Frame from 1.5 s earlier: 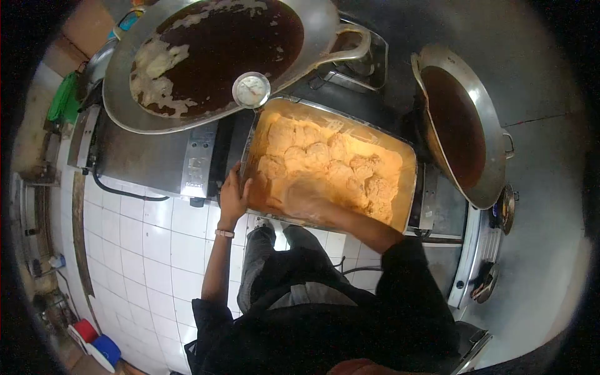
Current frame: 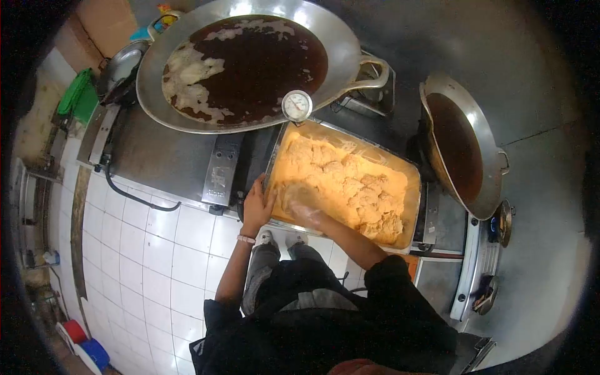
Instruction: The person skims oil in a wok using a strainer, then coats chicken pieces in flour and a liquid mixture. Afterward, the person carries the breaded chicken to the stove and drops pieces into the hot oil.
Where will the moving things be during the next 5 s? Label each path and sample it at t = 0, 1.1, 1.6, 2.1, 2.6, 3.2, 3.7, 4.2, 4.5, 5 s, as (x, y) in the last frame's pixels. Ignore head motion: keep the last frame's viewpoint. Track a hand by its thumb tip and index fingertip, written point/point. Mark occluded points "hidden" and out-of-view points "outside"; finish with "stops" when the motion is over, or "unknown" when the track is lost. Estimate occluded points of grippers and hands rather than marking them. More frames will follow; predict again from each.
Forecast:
flour-coated chicken piece: (298, 197) (295, 184) (313, 179) (315, 190) (335, 185) (313, 41) (272, 64) stops
flour-coated chicken piece: hidden hidden hidden hidden hidden hidden hidden hidden (314, 177) (307, 188)
left hand: (275, 191)/(261, 176) (274, 191)/(262, 175) (274, 191)/(262, 176) (265, 198)/(253, 181) (171, 187)/(159, 192) (166, 184)/(156, 193) stops
right hand: (290, 199)/(286, 192) (280, 190)/(284, 185) (309, 197)/(309, 190) (306, 195)/(305, 187) (335, 194)/(339, 180) (283, 19)/(289, 13) (273, 15)/(278, 18) (329, 169)/(330, 166) (306, 182)/(314, 175) (304, 197)/(305, 184)

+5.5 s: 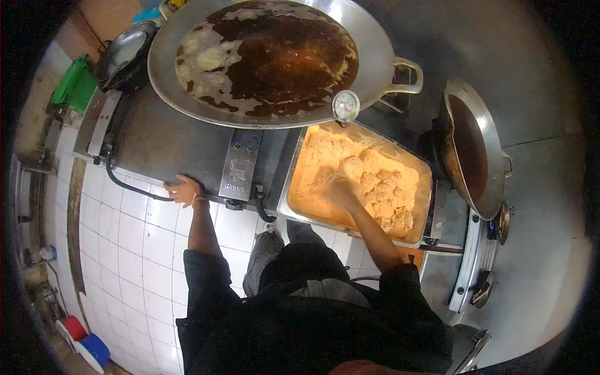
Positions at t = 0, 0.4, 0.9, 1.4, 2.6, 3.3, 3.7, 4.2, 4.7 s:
flour-coated chicken piece: (331, 182) (353, 173) (422, 156) (304, 49) (300, 46) (300, 46) hidden hidden hidden
flour-coated chicken piece: hidden hidden hidden hidden (320, 149) (391, 179) (339, 51) (292, 81) (292, 81)
right hand: (321, 185)/(328, 178) (348, 188)/(351, 178) (434, 158)/(430, 153) (323, 32)/(327, 21) (315, 152)/(317, 152) (395, 167)/(390, 157) (339, 56)/(342, 51) (336, 32)/(353, 36) (371, 172)/(377, 174)

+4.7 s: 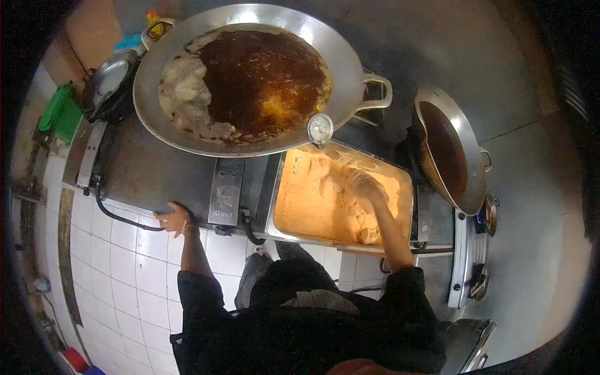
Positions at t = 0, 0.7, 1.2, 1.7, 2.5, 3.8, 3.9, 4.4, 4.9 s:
flour-coated chicken piece: (349, 176) (373, 190) (328, 81) (221, 80) (221, 80) hidden hidden hidden hidden
flour-coated chicken piece: hidden hidden hidden hidden (333, 161) (275, 102) stops
right hand: (351, 187)/(357, 187) (378, 183)/(377, 179) (338, 76)/(339, 69) (233, 39)/(236, 41) (331, 176)/(330, 173) (299, 194)/(300, 189) (302, 203)/(304, 196) (318, 190)/(319, 180) (305, 203)/(304, 196)

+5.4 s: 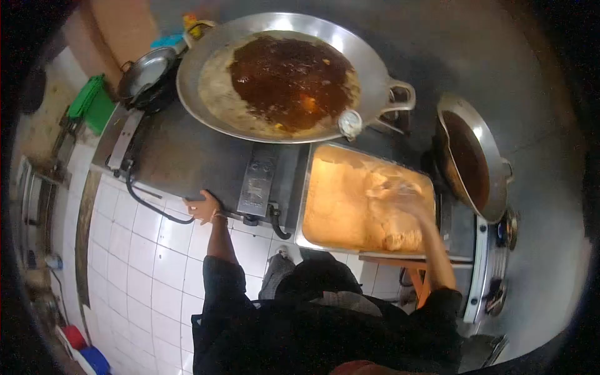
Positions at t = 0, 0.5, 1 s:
flour-coated chicken piece: (382, 187) (314, 72) (305, 95)
right hand: (377, 193)/(384, 188) (326, 70)/(326, 67) (333, 47)/(336, 45)

